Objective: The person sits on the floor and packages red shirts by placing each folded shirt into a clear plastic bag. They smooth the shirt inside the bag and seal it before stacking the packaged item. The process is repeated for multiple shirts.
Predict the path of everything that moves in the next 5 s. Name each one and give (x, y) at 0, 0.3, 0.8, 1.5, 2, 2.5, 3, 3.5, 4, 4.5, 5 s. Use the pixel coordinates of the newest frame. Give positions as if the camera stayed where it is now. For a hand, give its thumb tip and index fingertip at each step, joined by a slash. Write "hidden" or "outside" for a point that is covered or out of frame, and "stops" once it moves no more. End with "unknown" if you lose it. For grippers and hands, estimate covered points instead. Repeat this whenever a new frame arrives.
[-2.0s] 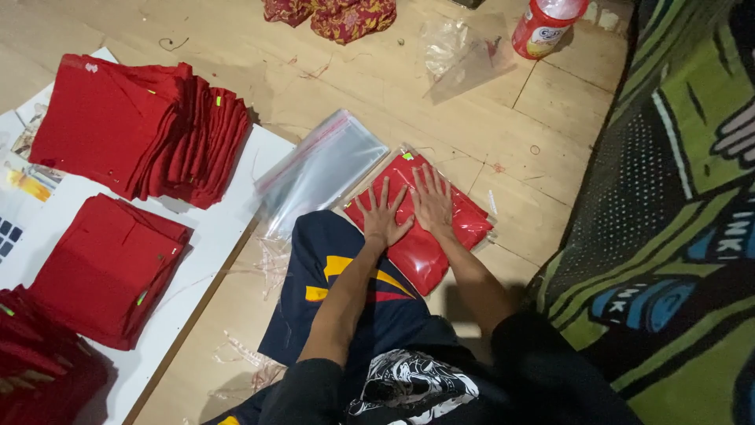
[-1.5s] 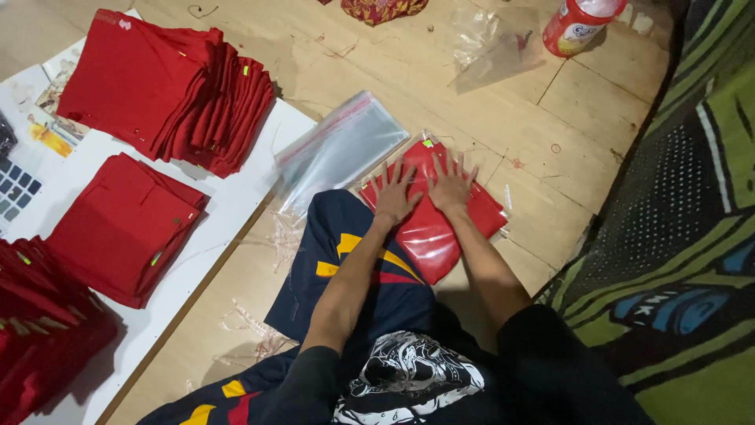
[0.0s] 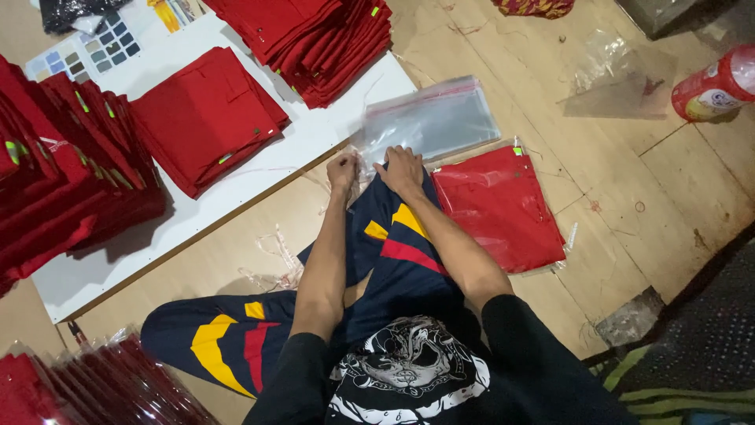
clear plastic bag: (422, 128) (425, 127) (423, 124) (418, 129) (417, 130) (360, 156) (307, 197) (298, 195) (245, 210) (282, 210) (269, 220)
left hand: (357, 155)/(359, 157) (334, 171)/(334, 173) (361, 160)/(351, 159) (349, 159)/(351, 158) (352, 164)/(355, 166) (292, 176)/(294, 177) (241, 221)/(246, 217) (244, 238)/(242, 232) (185, 247)/(192, 236) (216, 245)/(210, 237) (252, 240)/(242, 228)
right hand: (377, 163)/(387, 163) (373, 169)/(378, 172) (371, 170)/(380, 166) (371, 171)/(370, 162) (370, 172)/(372, 163) (370, 175)/(371, 148) (350, 185)/(340, 153) (321, 185)/(317, 175) (280, 214)/(271, 202) (306, 200)/(295, 193) (293, 218)/(280, 214)

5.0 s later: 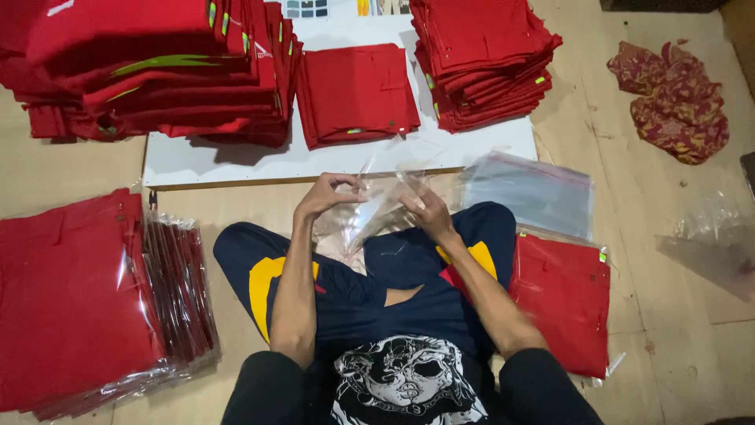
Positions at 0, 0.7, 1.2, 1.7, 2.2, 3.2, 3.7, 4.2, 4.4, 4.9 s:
clear plastic bag: (383, 195) (375, 191) (373, 190) (361, 187) (355, 193) (340, 196) (358, 210) (373, 181) (383, 185) (379, 184)
left hand: (366, 204)/(362, 189) (367, 191)/(365, 173) (378, 190)/(376, 163) (393, 210)/(390, 201) (400, 204)/(392, 198) (382, 195)/(387, 186) (407, 203)/(411, 189) (426, 196)/(429, 183) (445, 215)/(449, 201) (445, 220)/(446, 208)
right hand: (402, 205)/(396, 196) (405, 193)/(413, 177) (412, 188)/(433, 192) (395, 176)/(379, 176) (394, 202)/(395, 194) (385, 211)/(387, 206) (393, 209)/(390, 199) (381, 214)/(376, 197) (367, 202)/(361, 182) (359, 201)/(366, 182)

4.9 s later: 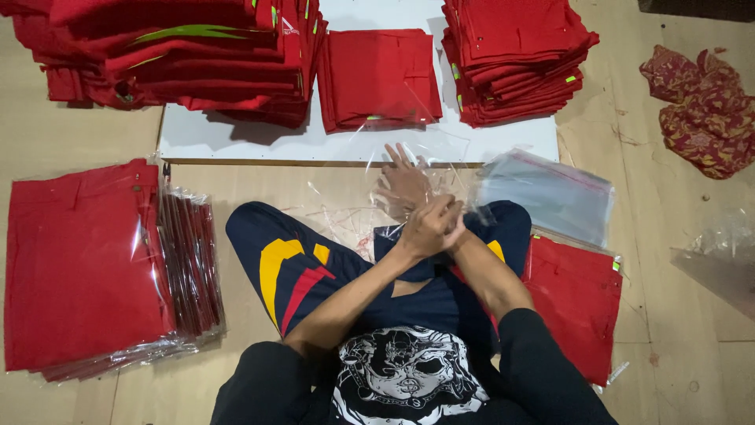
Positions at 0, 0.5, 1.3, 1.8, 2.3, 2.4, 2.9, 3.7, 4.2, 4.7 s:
clear plastic bag: (395, 175) (417, 183) (398, 190) (400, 185) (393, 195) (397, 197) (395, 194) (389, 198) (386, 193) (373, 201)
left hand: (461, 218)/(463, 205) (358, 158)/(338, 154) (330, 172)/(332, 172) (333, 175)/(335, 180) (351, 151)/(345, 143) (351, 149)/(345, 146) (352, 148)/(349, 148) (344, 155)/(348, 153) (322, 156)/(327, 159) (300, 173)/(302, 176)
right hand: (372, 191)/(380, 172) (372, 205)/(372, 152) (380, 195)/(380, 162) (374, 188)/(380, 150) (377, 191)/(370, 162) (384, 176)/(380, 159) (374, 175)/(363, 146) (362, 173)/(358, 145) (359, 201)/(348, 178) (365, 213)/(351, 197)

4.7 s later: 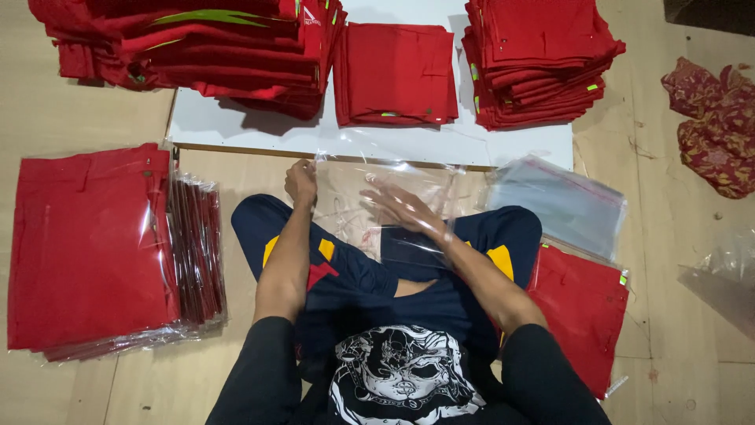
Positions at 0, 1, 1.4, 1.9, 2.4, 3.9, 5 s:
clear plastic bag: (383, 198) (340, 199) (329, 201) stops
folded red garment: (395, 72) (395, 72) (395, 72) (395, 72) (406, 59) (397, 82) (403, 162)
left hand: (310, 165)/(312, 168) (273, 153)/(252, 154) (342, 182)/(326, 172) (344, 187)/(333, 182) (369, 87)/(350, 86) (372, 103)/(355, 99) (376, 155)/(363, 138)
right hand: (375, 211)/(362, 193) (399, 201)/(409, 175) (399, 201)/(403, 177) (405, 195)/(400, 184) (444, 101)/(462, 91) (433, 103)/(458, 90) (428, 174)/(448, 146)

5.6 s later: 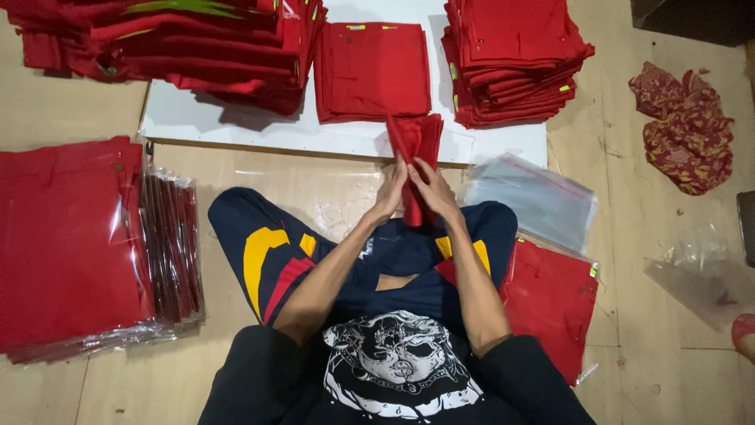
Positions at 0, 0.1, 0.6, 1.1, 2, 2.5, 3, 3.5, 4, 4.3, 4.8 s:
clear plastic bag: (309, 203) (309, 203) (311, 205) (312, 205) (311, 209) (323, 201) (330, 187) (327, 183) (344, 186) (348, 186) (357, 186)
folded red garment: (416, 163) (421, 165) (420, 170) (422, 169) (422, 167) (424, 165) (421, 165) (425, 182) (432, 177) (429, 164) (417, 178)
left hand: (406, 156)/(399, 156) (402, 151)/(409, 160) (385, 213)/(376, 193) (383, 206)/(372, 192) (381, 210)/(368, 194) (374, 187)/(365, 178) (381, 182)/(376, 164) (372, 165)/(371, 155) (390, 172)/(387, 152) (388, 179)/(388, 155) (415, 172)/(423, 153)
right hand: (408, 169)/(415, 162) (406, 181)/(422, 162) (422, 186)/(426, 167) (423, 188)/(424, 168) (425, 188)/(424, 168) (429, 187)/(425, 167) (454, 196)/(433, 178) (457, 198)/(431, 189) (455, 198)/(435, 187) (447, 192)/(432, 177) (438, 193)/(424, 191)

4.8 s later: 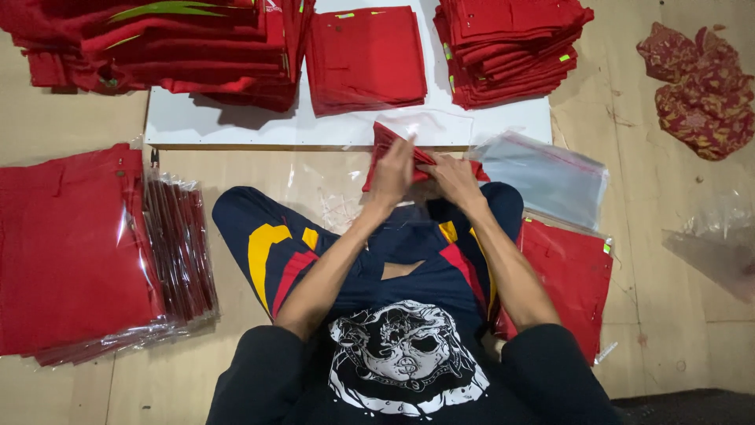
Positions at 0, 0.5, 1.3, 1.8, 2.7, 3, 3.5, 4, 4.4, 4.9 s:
clear plastic bag: (354, 175) (360, 179) (357, 171) (361, 166) (364, 169) (360, 171) (371, 165) (403, 150) (397, 132) (403, 109)
folded red garment: (413, 162) (398, 174) (401, 168) (404, 167) (399, 169) (389, 176) (400, 165) (421, 142) (401, 126) (403, 103)
left hand: (409, 156)/(416, 135) (404, 167)/(404, 142) (409, 181)/(408, 148) (413, 180)/(411, 155) (408, 188)/(408, 160) (411, 188)/(413, 165) (387, 167)/(381, 132) (381, 147)/(381, 122) (370, 136)/(367, 129) (349, 118)/(344, 107)
right hand: (435, 176)/(422, 174) (413, 195)/(411, 187) (401, 177)/(398, 154) (382, 163)/(375, 139) (421, 160)/(436, 148) (410, 180)/(416, 166) (410, 173)/(419, 155) (438, 155)/(427, 118) (454, 131)/(508, 88) (452, 119)/(464, 104)

